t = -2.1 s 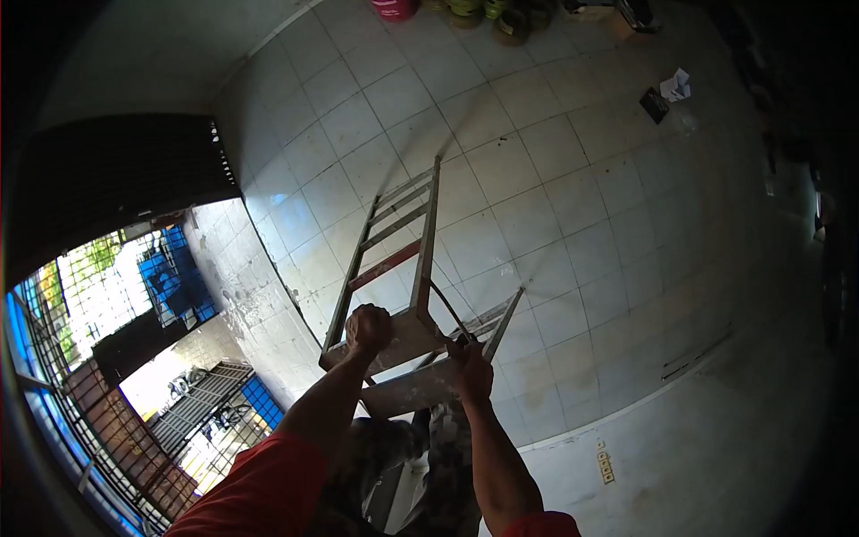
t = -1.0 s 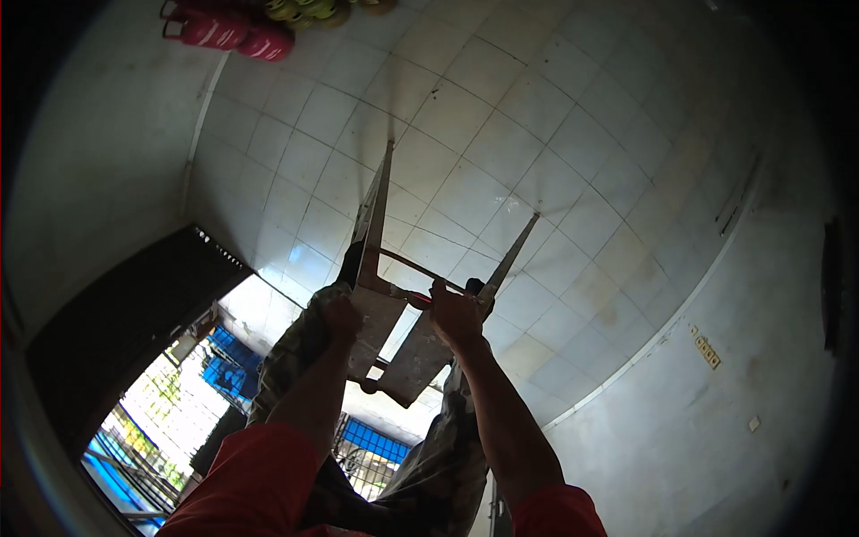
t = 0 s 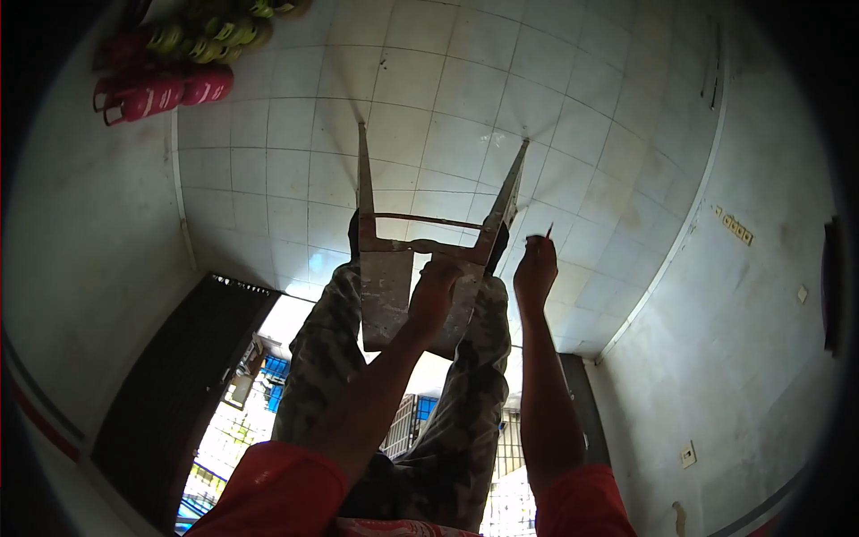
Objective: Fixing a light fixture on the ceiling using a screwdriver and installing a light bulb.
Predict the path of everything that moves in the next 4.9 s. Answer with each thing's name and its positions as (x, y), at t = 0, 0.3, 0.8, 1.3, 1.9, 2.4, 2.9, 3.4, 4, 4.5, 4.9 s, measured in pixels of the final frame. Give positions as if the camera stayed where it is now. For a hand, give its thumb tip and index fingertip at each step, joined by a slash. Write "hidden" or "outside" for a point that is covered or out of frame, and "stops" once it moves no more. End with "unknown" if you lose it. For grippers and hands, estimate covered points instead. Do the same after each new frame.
red tester screwdriver: (548, 235) (507, 298) (509, 305) (627, 286) hidden hidden hidden hidden hidden hidden hidden
left hand: (456, 277)/(458, 271) (460, 276)/(462, 262) (451, 289)/(452, 264) (503, 217)/(511, 139) unknown
right hand: (534, 238)/(531, 242) (489, 294)/(487, 291) (484, 296)/(484, 295) (548, 262)/(538, 248) unknown

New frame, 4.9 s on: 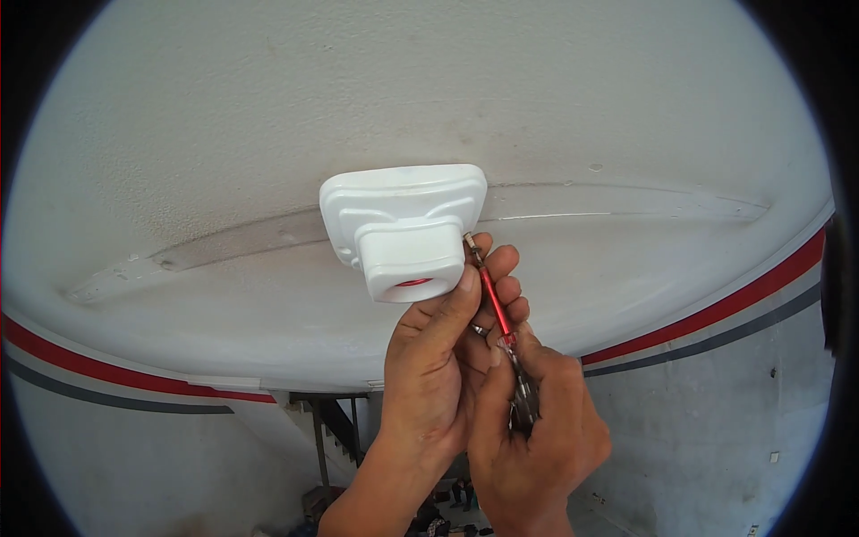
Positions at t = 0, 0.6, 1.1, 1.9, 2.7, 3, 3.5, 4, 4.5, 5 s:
red tester screwdriver: (507, 338) (491, 337) (482, 344) (482, 333) (497, 327) (496, 340) stops
small brass screw: (471, 243) (456, 247) (452, 247) (455, 249) (468, 246) (459, 248) stops
left hand: (457, 274)/(483, 243) (446, 296)/(465, 247) (446, 286)/(456, 250) (449, 279)/(469, 244) (465, 280)/(473, 245) (464, 282)/(467, 244) (457, 284)/(468, 251) (464, 281)/(472, 249) (467, 278)/(470, 248) (458, 277)/(466, 250)
right hand: (504, 351)/(527, 330) (494, 360)/(501, 353) (504, 356)/(481, 372) (498, 345)/(489, 361) (502, 339)/(490, 354) (495, 345)/(508, 339) (500, 336)/(487, 353) (504, 343)/(494, 361) (487, 356)/(497, 362) (491, 352)/(502, 352)

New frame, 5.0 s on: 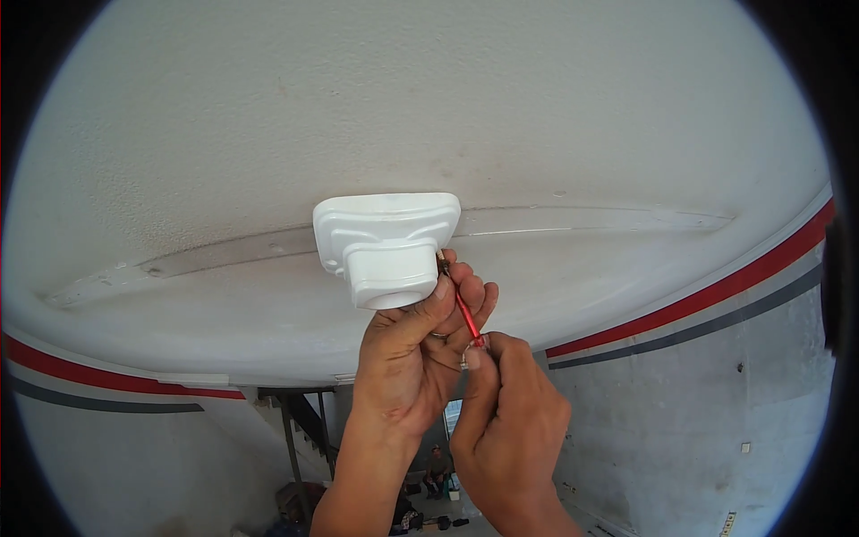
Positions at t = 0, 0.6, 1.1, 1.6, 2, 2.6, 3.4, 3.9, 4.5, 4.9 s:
right hand: (473, 354)/(481, 353) (484, 349)/(484, 347) (503, 335)/(473, 367) (487, 340)/(479, 341) (479, 346)/(466, 355) (481, 350)/(495, 345) (476, 350)/(488, 345) (477, 352)/(491, 353) (471, 350)/(493, 352) (480, 343)/(477, 358)

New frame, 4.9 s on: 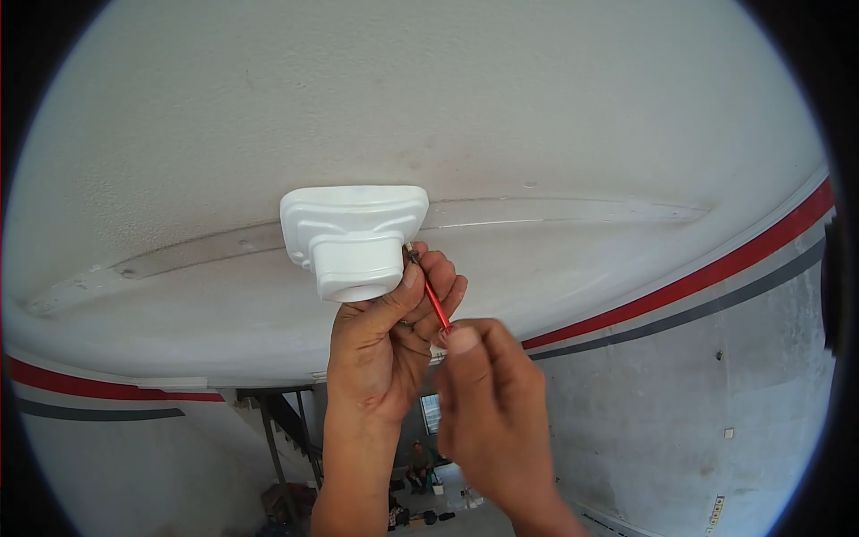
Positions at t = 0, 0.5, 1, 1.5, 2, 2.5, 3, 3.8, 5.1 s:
red tester screwdriver: (446, 326) (455, 326) (452, 326) (449, 322) (452, 320) (425, 327) (447, 327) (442, 317) (429, 302)
left hand: (407, 272)/(416, 250) (423, 285)/(423, 250) (420, 281)/(423, 250) (418, 274)/(424, 251) (417, 270)/(424, 250) (396, 268)/(405, 246) (418, 273)/(422, 248) (272, 262)/(370, 264) (278, 262)/(356, 248)
right hand: (454, 336)/(451, 351) (456, 340)/(460, 354) (467, 337)/(459, 368) (443, 335)/(452, 363) (450, 335)/(455, 351) (438, 321)/(410, 365) (466, 317)/(448, 360) (422, 324)/(434, 333) (424, 307)/(433, 323)

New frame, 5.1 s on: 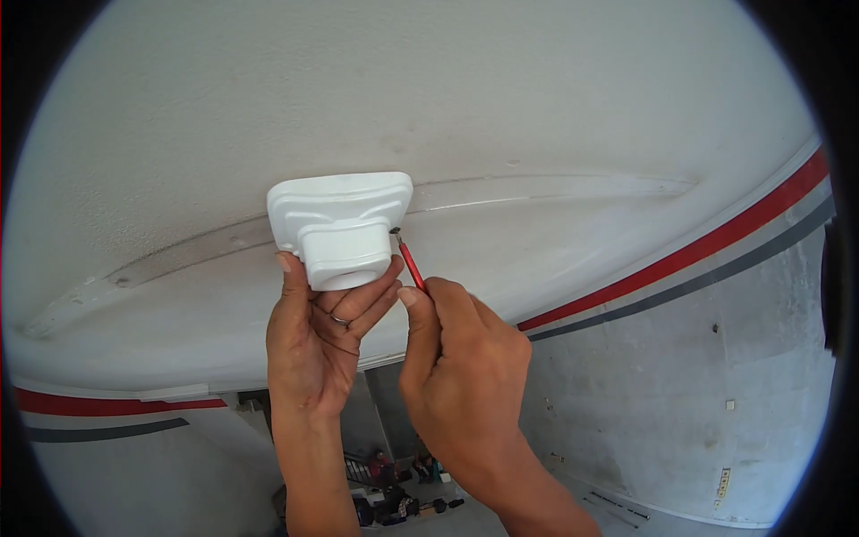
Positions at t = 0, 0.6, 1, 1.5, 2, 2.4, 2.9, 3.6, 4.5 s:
red tester screwdriver: (420, 285) (417, 288) (421, 281) (429, 295) (449, 255) (417, 247) (431, 252) (609, 447) hidden
left hand: (269, 257)/(345, 238) (275, 256)/(349, 239) (271, 255)/(350, 235) (277, 259)/(351, 236) (306, 255)/(359, 253) (309, 254)/(370, 246) (297, 259)/(355, 254) (343, 466)/(349, 457) unknown
right hand: (416, 289)/(426, 305) (430, 273)/(410, 284) (417, 285)/(417, 268) (451, 264)/(409, 270) (398, 265)/(406, 180) (375, 270)/(360, 185) (386, 277)/(368, 180) (594, 456)/(596, 441) unknown

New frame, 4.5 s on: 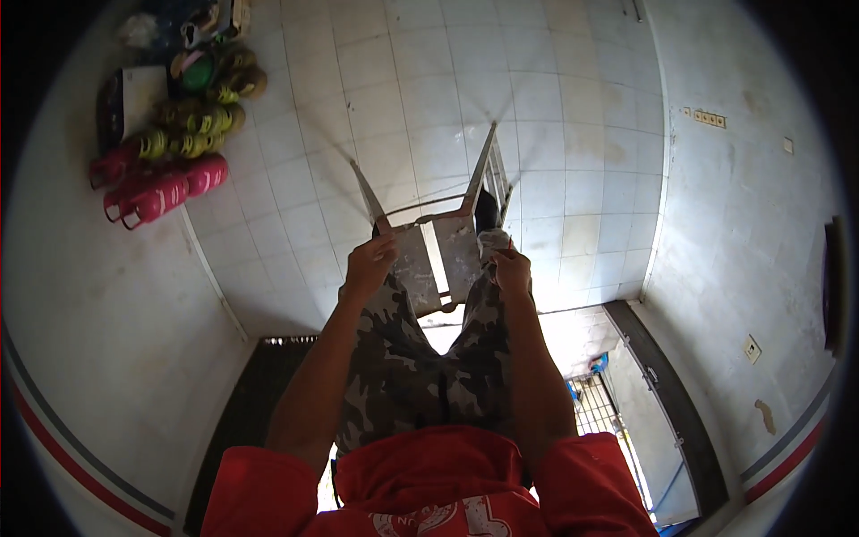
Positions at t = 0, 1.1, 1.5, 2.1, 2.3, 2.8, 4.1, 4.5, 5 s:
red tester screwdriver: (502, 256) (484, 224) (563, 124) hidden hidden hidden hidden hidden hidden
left hand: (392, 251)/(389, 237) (415, 223)/(411, 214) (480, 114)/(495, 102) unknown
right hand: (493, 252)/(490, 255) (465, 218)/(464, 218) (525, 108)/(524, 96) unknown

